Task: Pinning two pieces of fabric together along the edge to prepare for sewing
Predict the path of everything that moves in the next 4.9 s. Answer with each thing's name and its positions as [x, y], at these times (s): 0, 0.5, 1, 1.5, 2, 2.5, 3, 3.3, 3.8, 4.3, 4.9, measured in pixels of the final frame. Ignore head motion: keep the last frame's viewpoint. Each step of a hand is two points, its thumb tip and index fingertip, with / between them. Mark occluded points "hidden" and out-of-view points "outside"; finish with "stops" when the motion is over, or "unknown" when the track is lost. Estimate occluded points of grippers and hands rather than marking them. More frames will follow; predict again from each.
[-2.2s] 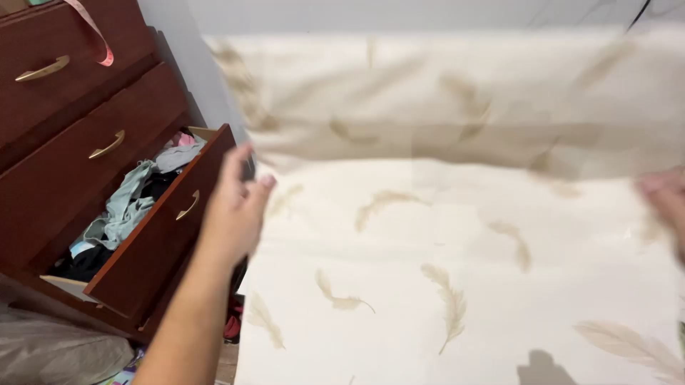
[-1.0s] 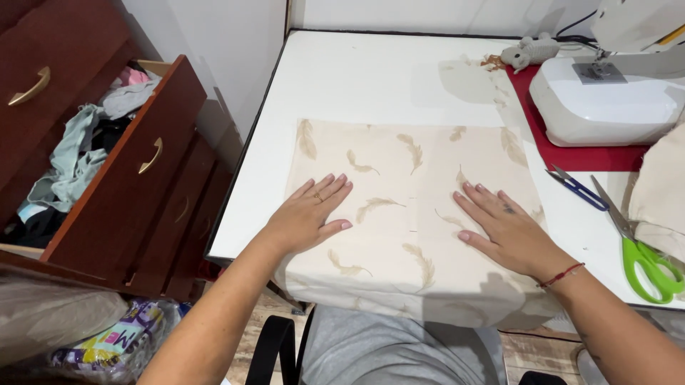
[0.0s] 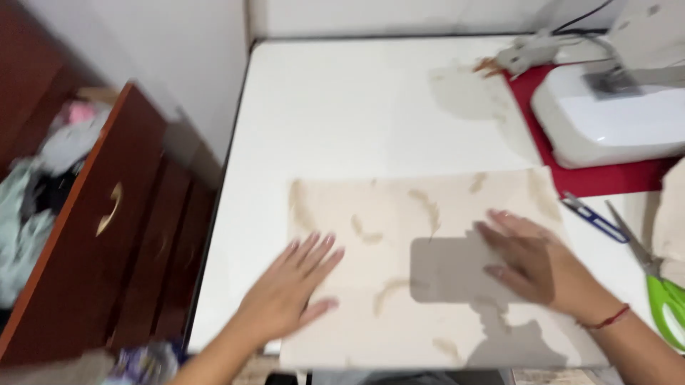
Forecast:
cream feather-print fabric: [428, 280] [423, 278] [424, 258] [424, 258] [424, 258] [420, 256] stops
left hand: [336, 302]/[343, 251] [305, 229]/[299, 196] [315, 210]/[301, 168] [317, 206]/[297, 158] [331, 176]/[331, 160] [365, 178]/[361, 178] [367, 186]/[365, 180] [369, 194]/[369, 185] [368, 173]/[369, 171] [368, 171]/[368, 176] [370, 175]/[355, 174]
right hand: [488, 270]/[481, 222] [478, 264]/[466, 220] [478, 225]/[493, 170] [499, 197]/[507, 154] [463, 179]/[450, 159] [380, 173]/[388, 177] [390, 180]/[395, 178] [394, 185]/[399, 183] [395, 173]/[403, 175] [385, 171]/[388, 173] [378, 169]/[380, 174]

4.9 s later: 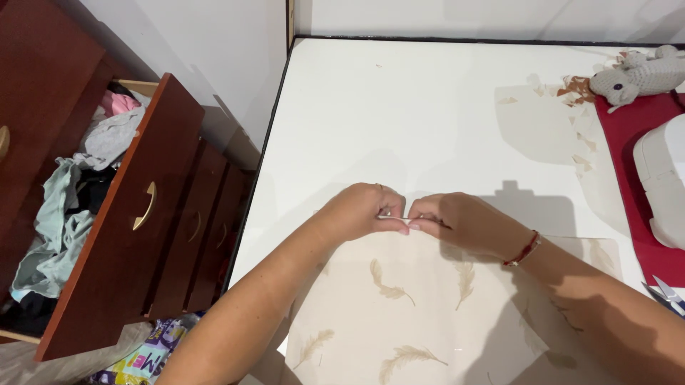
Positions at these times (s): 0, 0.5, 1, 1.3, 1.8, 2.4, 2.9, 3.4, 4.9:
left hand: [407, 231]/[390, 225] [371, 236]/[370, 223] [372, 219]/[362, 222] [369, 224]/[350, 224] [357, 229]/[319, 216] [479, 232]/[462, 234] [530, 258]/[523, 248] [533, 244]/[518, 239] [453, 277]/[458, 236]
right hand: [418, 225]/[419, 227] [420, 224]/[423, 223] [420, 222]/[423, 222] [424, 221]/[425, 222] [505, 229]/[503, 231] [560, 240]/[549, 249] [553, 254]/[566, 254] [541, 242]/[530, 235] [469, 271]/[465, 234]

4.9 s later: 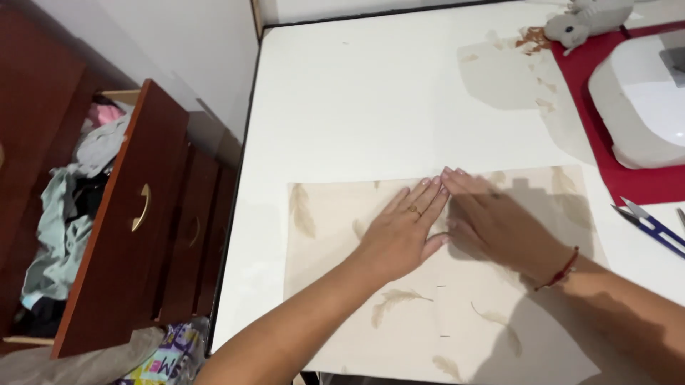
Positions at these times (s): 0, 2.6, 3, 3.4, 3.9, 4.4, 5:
cream feather-print fabric: [441, 287] [441, 287] [441, 287] [441, 287] [448, 304] [450, 301] [443, 302]
red-headed sewing pin: hidden hidden hidden [393, 280] [354, 209] stops
left hand: [438, 230]/[439, 191] [330, 218]/[319, 174] [331, 216]/[318, 173] [289, 191]/[278, 149] [338, 202]/[332, 183] [339, 210]/[337, 196] [335, 225]/[337, 203]
right hand: [452, 221]/[445, 188] outside outside [396, 274]/[393, 274] [363, 213]/[369, 215] stops

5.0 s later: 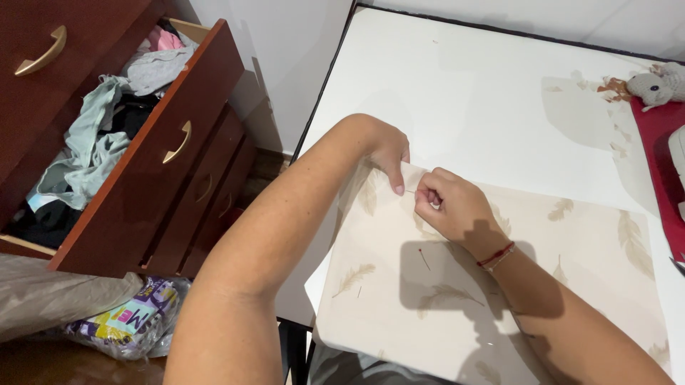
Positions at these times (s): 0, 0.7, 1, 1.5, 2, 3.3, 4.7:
left hand: [398, 197]/[398, 180] [392, 193]/[407, 176] [392, 200]/[405, 185] [393, 197]/[401, 183] [395, 195]/[401, 187] [403, 200]/[409, 191] [401, 202]/[402, 194]
right hand: [417, 200]/[427, 203] [417, 199]/[420, 196] [418, 198]/[420, 194] [419, 199]/[421, 194] [419, 196]/[420, 191] [422, 195]/[422, 190] [421, 200]/[423, 196]

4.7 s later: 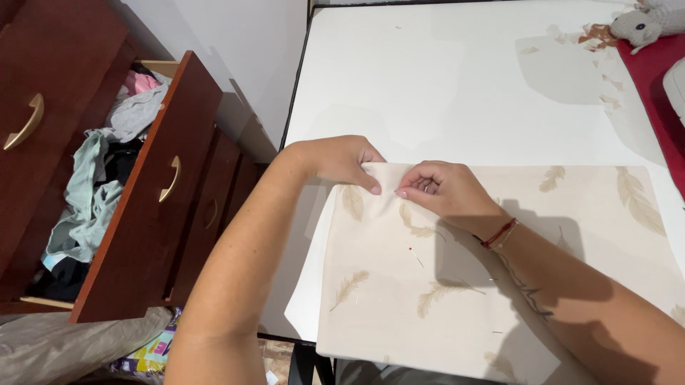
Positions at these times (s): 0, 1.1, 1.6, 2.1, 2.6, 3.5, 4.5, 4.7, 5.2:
red-headed sewing pin: [415, 257] [415, 257] [415, 257] [403, 253] [667, 165] [633, 188] [625, 192] stops
left hand: [380, 203]/[382, 194] [382, 180]/[387, 152] [390, 208]/[367, 155] [439, 119]/[441, 77] [557, 187]/[552, 162] [607, 195]/[585, 189] [605, 202]/[601, 193] [600, 194]/[594, 188] [595, 189]/[593, 189]
right hand: [402, 196]/[404, 191] [434, 189]/[427, 147] [580, 208]/[578, 157] [401, 247]/[405, 253] [674, 165]/[667, 162] [630, 196]/[637, 191] stops

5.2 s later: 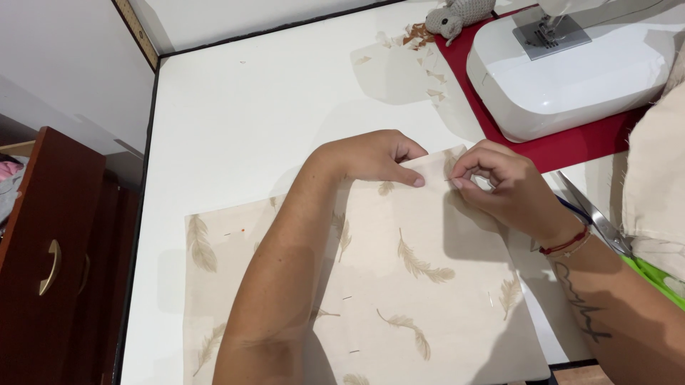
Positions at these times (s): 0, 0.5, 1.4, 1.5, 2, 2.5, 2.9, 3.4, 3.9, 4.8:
cream feather-print fabric: [352, 293] [352, 292] [359, 288] [362, 291] [361, 300] [384, 298] [374, 291] [365, 296] [365, 288] [293, 263]
left hand: [422, 188]/[426, 186] [423, 191]/[428, 187] [372, 193]/[375, 184] [295, 209]/[287, 201] [220, 308]/[211, 311] [244, 353]/[256, 348] [209, 318]/[204, 312] outside outside/[246, 376] [15, 120]/[3, 84]
right hand: [458, 186]/[454, 180] [453, 185]/[449, 182] [459, 165]/[458, 151] [458, 171]/[455, 158] outside/[322, 348] [367, 380]/[313, 341] [369, 377]/[321, 342] [353, 210]/[339, 178] [351, 220]/[367, 213] [469, 337]/[456, 293]

